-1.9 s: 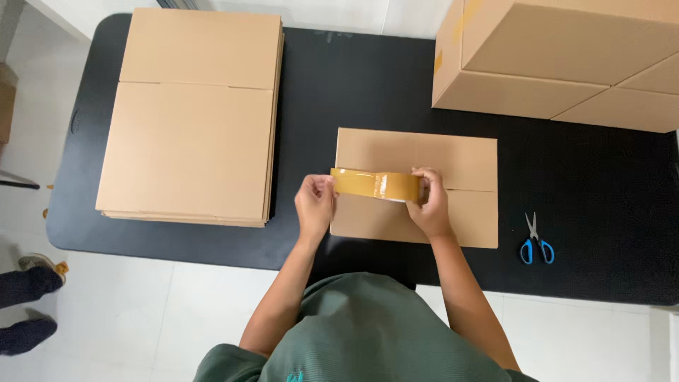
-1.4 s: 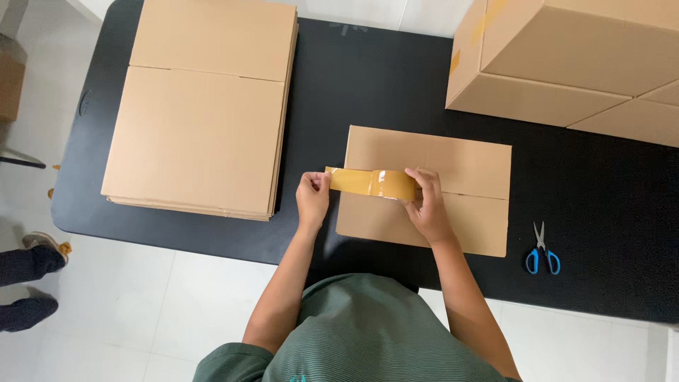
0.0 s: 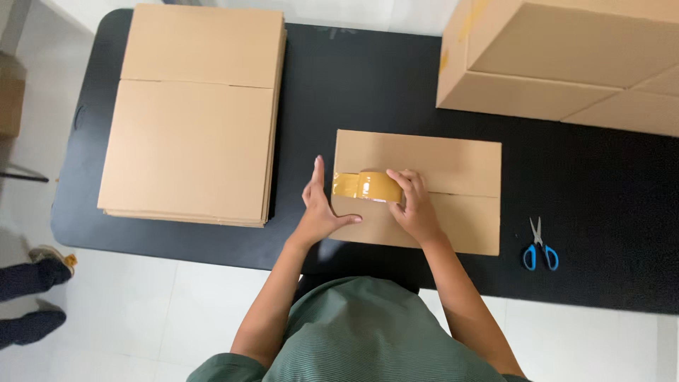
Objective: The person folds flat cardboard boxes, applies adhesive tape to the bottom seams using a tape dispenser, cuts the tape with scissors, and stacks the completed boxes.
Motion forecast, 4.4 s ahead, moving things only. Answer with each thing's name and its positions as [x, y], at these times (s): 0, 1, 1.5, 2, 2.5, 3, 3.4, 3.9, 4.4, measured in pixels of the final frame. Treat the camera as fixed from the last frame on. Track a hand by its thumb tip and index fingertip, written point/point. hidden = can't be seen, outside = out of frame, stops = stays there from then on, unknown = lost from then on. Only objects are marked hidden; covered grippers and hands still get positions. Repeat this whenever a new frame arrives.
cardboard box: [416, 191] [416, 191] [416, 191] [416, 191] [416, 191] [416, 191] [409, 190] [452, 179] [443, 172]
roll of brown packing tape: [381, 187] [535, 205] [534, 205] [515, 205] [522, 206] [502, 203] [499, 203] [519, 171] [463, 169]
left hand: [365, 222]/[316, 158] [369, 228]/[363, 156] [367, 228]/[364, 156] [377, 220]/[362, 171] [564, 248]/[527, 193] [411, 186]/[374, 167] [409, 186]/[364, 167] [449, 214]/[411, 172] [425, 218]/[394, 152]
right hand: [389, 197]/[389, 171] [542, 211]/[545, 191] [543, 210]/[545, 196] [524, 207]/[524, 198] [531, 203]/[527, 197] [506, 211]/[512, 196] [489, 202]/[470, 200] [531, 176]/[532, 166] [484, 184]/[508, 159]

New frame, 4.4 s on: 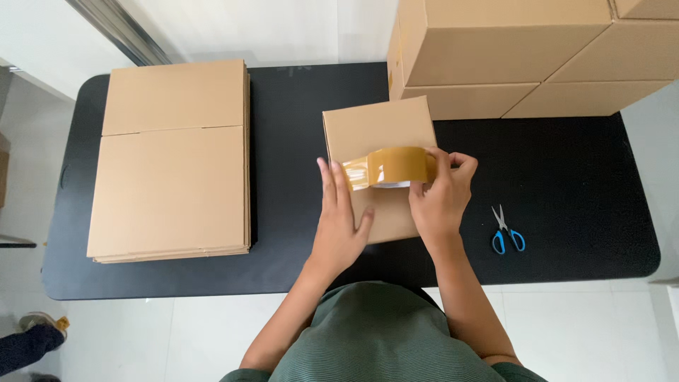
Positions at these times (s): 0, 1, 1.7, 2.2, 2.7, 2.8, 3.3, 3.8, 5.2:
cardboard box: [382, 172] [389, 156] [396, 155] stops
roll of brown packing tape: [399, 167] [408, 141] [434, 140] [472, 137] [435, 136] [423, 137] [405, 129] [402, 117] [325, 133]
blue-handled scissors: [505, 231] [505, 231] [503, 232] [492, 232] [517, 205] [511, 205] [399, 192] [400, 183] [446, 166]
left hand: [370, 211]/[335, 160] [414, 201]/[375, 145] [410, 152]/[415, 113] [464, 153]/[444, 120] [424, 136]/[413, 101] [425, 134]/[416, 98] [395, 122]/[407, 86] [388, 115]/[405, 86] [375, 144]/[360, 112]
right hand: [418, 177]/[429, 152] [420, 152]/[442, 135] [505, 251]/[514, 244] [488, 245]/[508, 237] [511, 221]/[509, 202] [510, 232]/[509, 196] [387, 203]/[412, 190] [399, 189]/[407, 178] [450, 183]/[461, 171]

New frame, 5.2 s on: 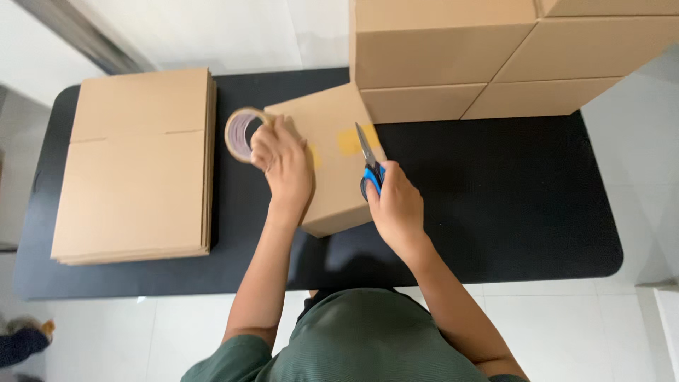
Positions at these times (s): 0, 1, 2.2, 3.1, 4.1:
cardboard box: [327, 159] [327, 159] [386, 154] outside outside
roll of brown packing tape: [248, 135] [407, 243] stops
blue-handled scissors: [370, 164] [425, 239] stops
left hand: [302, 145]/[277, 114] [414, 259]/[416, 262] [324, 217]/[331, 211] [362, 37]/[338, 23] [427, 36]/outside
right hand: [369, 181]/[381, 169] [428, 251]/[436, 242] [439, 188]/[439, 172] [559, 42]/[582, 33] [484, 32]/outside

